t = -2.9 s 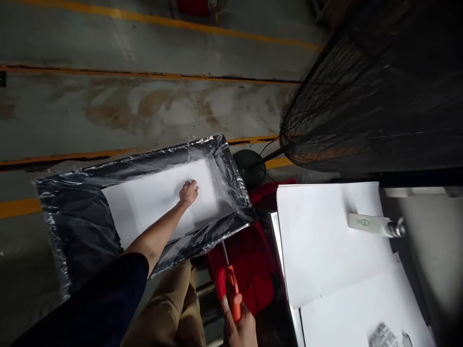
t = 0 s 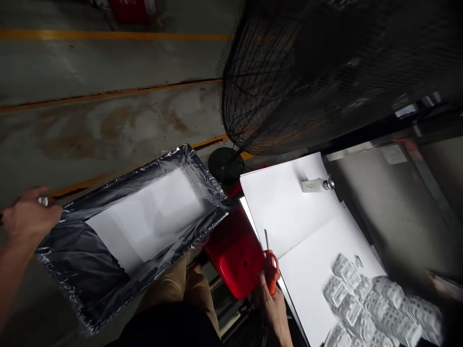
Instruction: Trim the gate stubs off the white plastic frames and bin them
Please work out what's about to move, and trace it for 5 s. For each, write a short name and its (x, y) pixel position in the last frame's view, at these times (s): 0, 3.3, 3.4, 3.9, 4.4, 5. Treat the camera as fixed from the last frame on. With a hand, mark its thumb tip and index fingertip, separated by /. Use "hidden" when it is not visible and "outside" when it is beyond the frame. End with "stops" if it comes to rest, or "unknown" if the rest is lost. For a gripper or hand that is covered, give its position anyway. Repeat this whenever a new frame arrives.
orange-handled scissors: (271, 264) hidden hidden hidden outside outside

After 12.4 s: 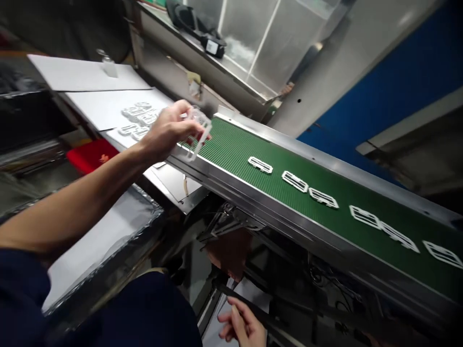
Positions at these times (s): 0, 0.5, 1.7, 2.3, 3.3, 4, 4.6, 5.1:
white plastic frame: (194, 133) (115, 243) (103, 224) (139, 234) (168, 236) (156, 269) stops
beige-handled cutting nippers: (185, 183) (185, 183) (176, 200) (153, 198) (197, 224) (185, 272) (181, 271) (186, 268)
left hand: (196, 128)/(201, 126) (105, 233)/(121, 222) (85, 210)/(111, 201) (141, 217)/(158, 210) (150, 232)/(153, 236) (169, 256)/(158, 262) (168, 256)/(158, 259) (172, 257)/(167, 261)
right hand: (228, 297)/(218, 291) (144, 242)/(141, 245) (178, 202)/(178, 206) (148, 214)/(157, 213) (183, 234)/(188, 236) (191, 287)/(193, 272) (190, 291)/(192, 271) (199, 278)/(202, 284)

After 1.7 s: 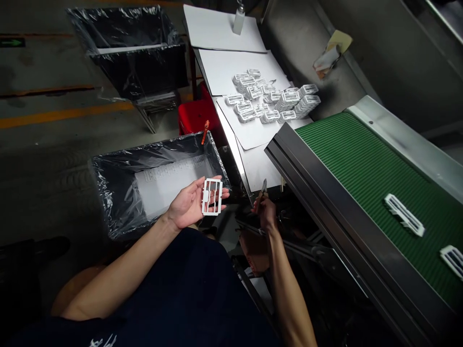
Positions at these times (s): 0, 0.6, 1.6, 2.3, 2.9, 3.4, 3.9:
white plastic frame: (212, 197) (236, 223) (258, 240) (251, 275) (249, 273) (247, 272) (257, 266)
beige-handled cutting nippers: (261, 196) (265, 201) (292, 248) (277, 299) (276, 297) (278, 294) (294, 313)
left hand: (205, 180)/(221, 178) (242, 207)/(253, 206) (250, 231)/(249, 235) (263, 268)/(252, 267) (262, 268)/(252, 263) (264, 271)/(256, 267) (281, 254)/(279, 279)
right hand: (261, 197)/(256, 199) (251, 211)/(253, 209) (267, 243)/(268, 245) (268, 306)/(271, 290) (268, 311)/(272, 291) (278, 304)/(278, 310) (282, 317)/(286, 302)

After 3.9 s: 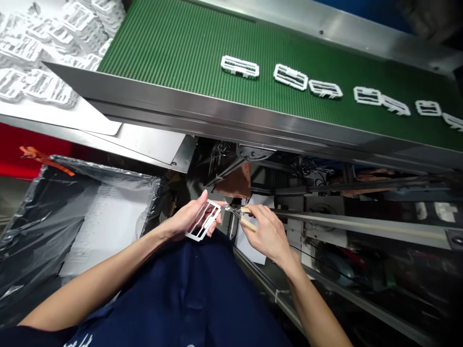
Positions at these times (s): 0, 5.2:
white plastic frame: (203, 220) (98, 226)
beige-handled cutting nippers: (242, 216) (156, 142)
left hand: (208, 193)/(227, 205) (104, 216)/(115, 213)
right hand: (246, 222)/(243, 211) (138, 169)/(145, 173)

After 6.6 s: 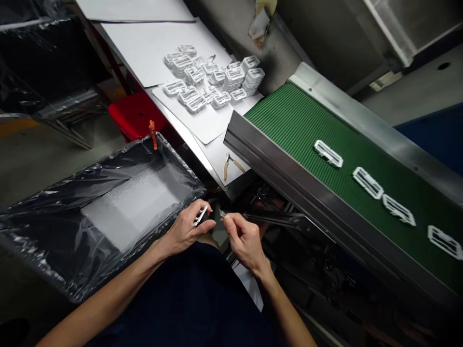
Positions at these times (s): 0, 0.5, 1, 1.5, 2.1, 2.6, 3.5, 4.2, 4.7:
white plastic frame: (200, 215) (194, 218) (210, 212) (220, 225) (218, 229) (211, 224) (215, 216) (212, 216) (208, 231)
white plastic frame: (328, 154) (328, 154) (328, 154) (328, 154) (328, 154) (328, 154) (235, 218) (230, 213) (228, 214)
small trimming blade: (223, 214) (343, 146) (274, 182) hidden hidden (365, 159) (258, 227) (257, 233) (259, 230)
left hand: (212, 222)/(209, 216) (207, 209)/(210, 221) (224, 219)/(223, 212) (233, 236)/(231, 225) (231, 234)/(227, 228) (229, 218)/(231, 230) (240, 228)/(243, 198) (225, 206)/(231, 192) (213, 206)/(228, 205)
right hand: (226, 224)/(221, 226) (324, 154)/(338, 156) (286, 190)/(275, 192) (233, 243)/(224, 241) (233, 243)/(226, 240) (343, 159)/(343, 167) (230, 236)/(242, 224) (230, 237)/(241, 216) (233, 226)/(240, 215)

